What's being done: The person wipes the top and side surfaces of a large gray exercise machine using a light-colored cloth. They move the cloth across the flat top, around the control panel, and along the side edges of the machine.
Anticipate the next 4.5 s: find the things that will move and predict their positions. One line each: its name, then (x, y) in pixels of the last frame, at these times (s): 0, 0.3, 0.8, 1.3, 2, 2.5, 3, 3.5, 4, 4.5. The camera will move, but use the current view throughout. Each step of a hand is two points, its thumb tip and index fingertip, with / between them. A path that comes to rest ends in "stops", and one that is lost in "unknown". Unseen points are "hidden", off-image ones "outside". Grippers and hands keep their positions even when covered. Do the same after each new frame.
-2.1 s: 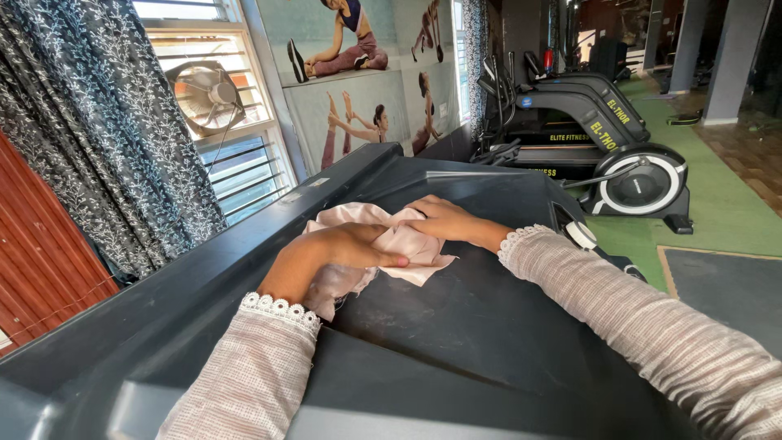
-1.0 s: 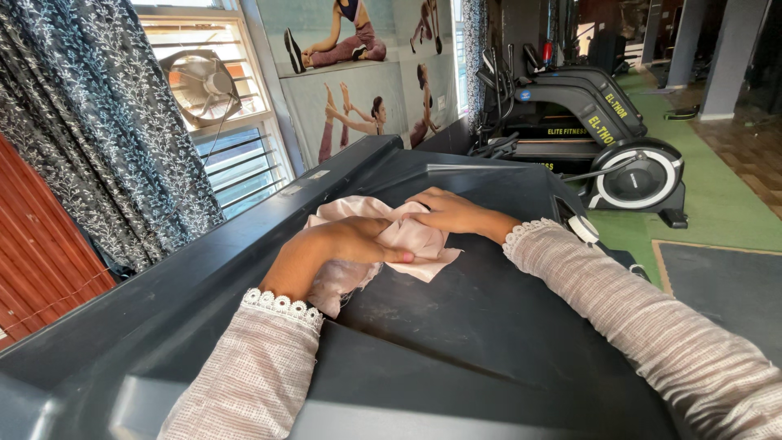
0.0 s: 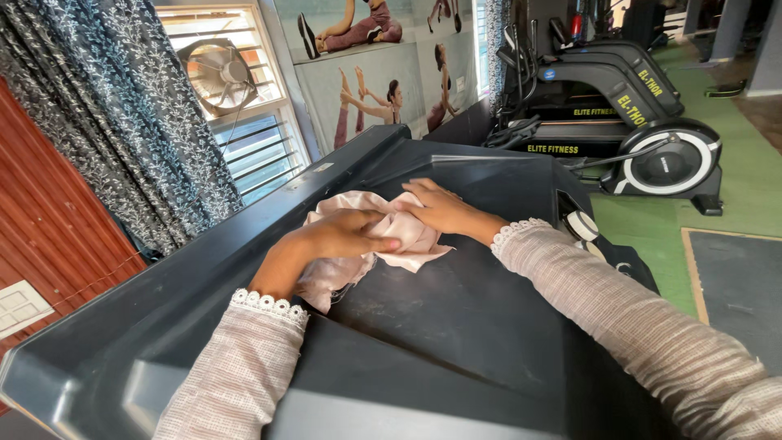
light pink satin cloth: (369, 238) (369, 243) (503, 250) (358, 243) (395, 192) (415, 153) (335, 265) (490, 221) (413, 178) (402, 180)
left hand: (398, 246)/(385, 217) (375, 221)/(348, 190) (344, 272)/(310, 272) (335, 282)/(281, 262) (354, 285)/(310, 275) (340, 286)/(325, 273) (343, 268)/(306, 246) (372, 276)/(331, 249) (362, 267)/(327, 245) (357, 269)/(328, 264)
right hand: (398, 206)/(403, 186) (363, 235)/(340, 208) (489, 240)/(471, 228) (356, 257)/(335, 238) (377, 199)/(368, 200) (406, 164)/(398, 163) (325, 311)/(278, 264) (511, 245)/(473, 241) (393, 197)/(384, 183) (403, 202)/(386, 188)

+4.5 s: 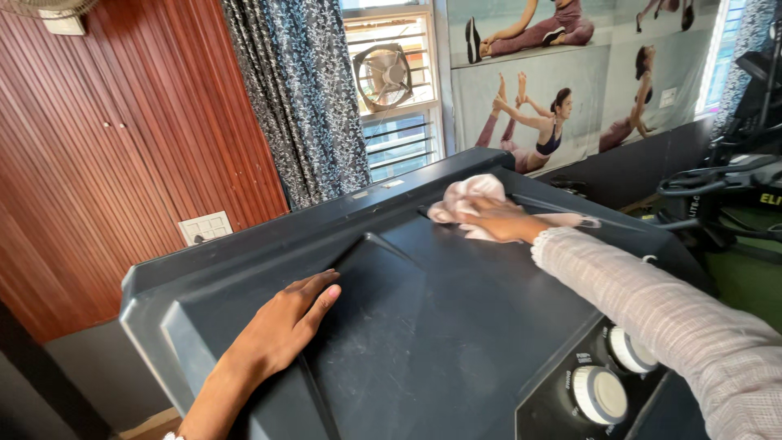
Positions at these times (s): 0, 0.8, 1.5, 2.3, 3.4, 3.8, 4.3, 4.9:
light pink satin cloth: (479, 207) (580, 217) (440, 213) (571, 219) (548, 285) (583, 227) (545, 215) (527, 307)
left hand: (332, 290)/(331, 274) (335, 293)/(337, 281) (325, 278)/(320, 296) (323, 275)/(327, 270) (334, 296)/(328, 274) (327, 298)/(322, 276) (320, 290)/(322, 276) (330, 288)/(328, 280)
right hand: (470, 229)/(461, 210) (552, 216)/(556, 203) (419, 226)/(421, 212) (534, 228)/(538, 212) (538, 295)/(529, 257) (589, 235)/(561, 213) (519, 196)/(523, 175) (475, 249)/(487, 236)

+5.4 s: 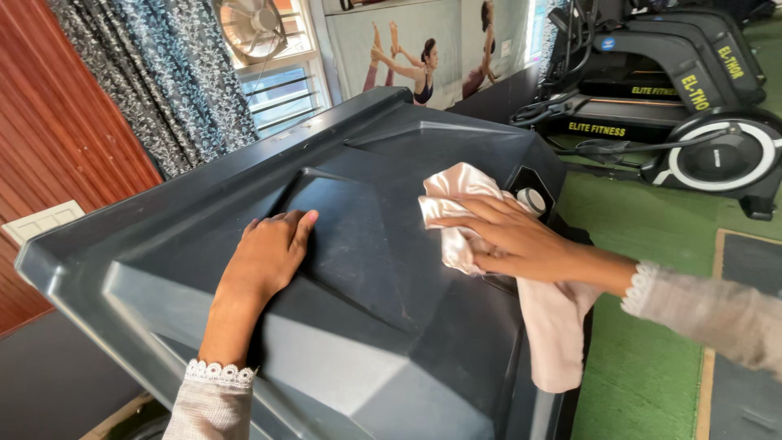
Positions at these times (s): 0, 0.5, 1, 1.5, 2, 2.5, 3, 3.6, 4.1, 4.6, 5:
light pink satin cloth: (507, 251) (566, 261) (464, 158) (420, 185) (409, 159) (425, 158) (423, 119) (336, 157) (171, 229) (323, 185) (522, 144)
left hand: (309, 216)/(301, 228) (322, 218)/(313, 231) (313, 220)/(310, 230) (308, 223)/(304, 222) (310, 217)/(303, 219) (311, 216)/(296, 207) (294, 197)/(290, 200) (285, 175)/(288, 171) (241, 190)/(261, 190) (305, 204)/(297, 193) (333, 210)/(321, 198)
right hand: (477, 258)/(439, 226) (559, 277)/(562, 233) (479, 119)/(469, 101) (435, 186)/(415, 174) (413, 181)/(395, 171) (437, 181)/(414, 177) (413, 123)/(411, 113) (318, 193)/(305, 182) (239, 293)/(203, 295) (338, 213)/(322, 209) (511, 155)/(500, 145)

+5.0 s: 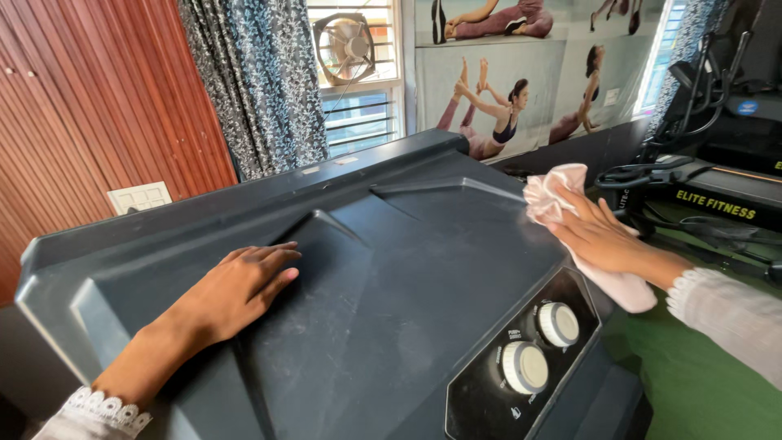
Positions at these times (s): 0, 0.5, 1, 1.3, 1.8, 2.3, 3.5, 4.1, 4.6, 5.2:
light pink satin cloth: (574, 224) (573, 215) (457, 173) (395, 201) (390, 264) (528, 213) (524, 217) (484, 213) (400, 194) (467, 264)
left hand: (295, 270)/(297, 249) (364, 250)/(364, 239) (323, 216)/(323, 218) (326, 210)/(328, 208) (318, 205)/(320, 206) (318, 197)/(324, 190) (319, 214)/(309, 222) (317, 203)/(313, 213) (314, 202)/(306, 222) (311, 205)/(306, 222)
right hand: (556, 234)/(548, 217) (551, 217)/(551, 206) (425, 173)/(439, 160) (359, 203)/(366, 181) (350, 279)/(341, 248) (494, 230)/(469, 207) (515, 209)/(493, 196) (473, 214)/(456, 202) (384, 200)/(365, 190) (425, 252)/(415, 232)

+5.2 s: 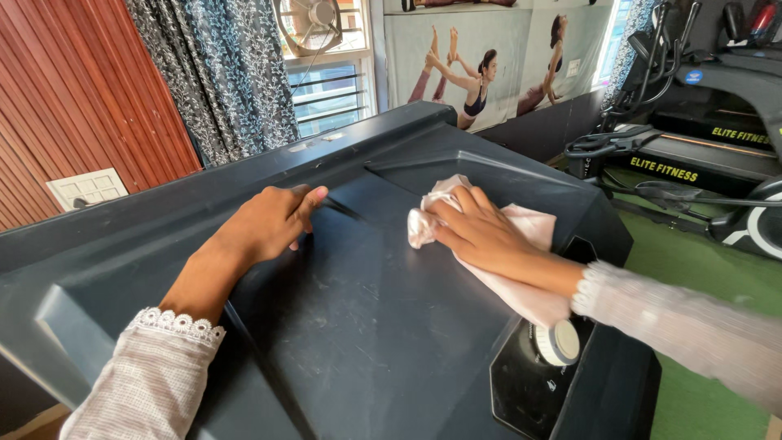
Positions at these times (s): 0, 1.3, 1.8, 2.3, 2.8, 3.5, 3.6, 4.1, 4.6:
light pink satin cloth: (483, 242) (370, 242) (461, 331) (347, 210) (364, 334) (335, 213) (320, 228) (401, 423) (322, 274)
left hand: (323, 191)/(311, 209) (322, 181)/(315, 192) (333, 187)/(325, 190) (315, 174)/(319, 185) (288, 173)/(293, 171) (202, 215)/(209, 217) (200, 214)/(206, 218) (202, 233)/(221, 223) (196, 228)/(214, 212)
right hand: (439, 233)/(427, 213) (323, 258)/(311, 237) (421, 356)/(380, 310) (300, 224)/(301, 208) (309, 361)/(284, 312) (301, 225)/(284, 206) (281, 241)/(273, 214) (373, 437)/(332, 380) (290, 287)/(270, 255)

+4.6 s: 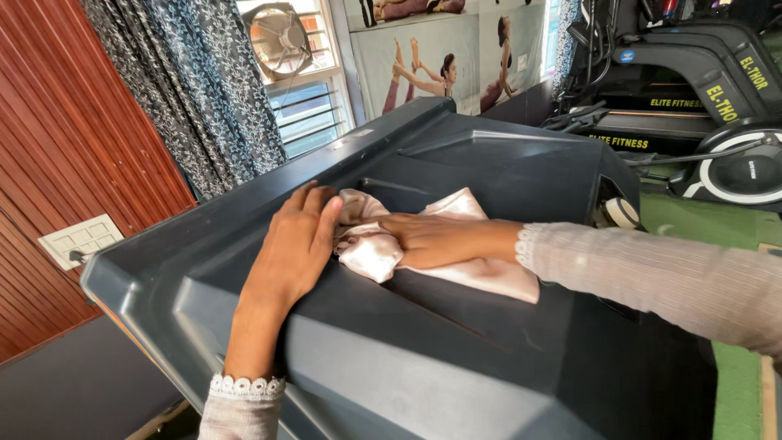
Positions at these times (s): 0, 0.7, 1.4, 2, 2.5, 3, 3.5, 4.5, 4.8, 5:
light pink satin cloth: (415, 242) (384, 197) (509, 264) (415, 255) (512, 335) (347, 323) (263, 276) (249, 264) (310, 222) (368, 184)
left hand: (333, 200)/(329, 193) (325, 190)/(311, 185) (336, 201)/(328, 200) (348, 202)/(327, 196) (491, 311)/(434, 229) (429, 341)/(407, 230) (313, 255)/(304, 217) (277, 268)/(276, 234) (336, 227)/(337, 202) (390, 188)/(385, 167)
right hand: (390, 257)/(362, 235) (335, 210)/(325, 189) (477, 278)/(444, 252) (367, 271)/(354, 234) (442, 291)/(439, 283) (382, 261)/(385, 261) (435, 214)/(439, 201) (433, 217)/(429, 207) (437, 212)/(434, 205) (443, 210)/(444, 179)

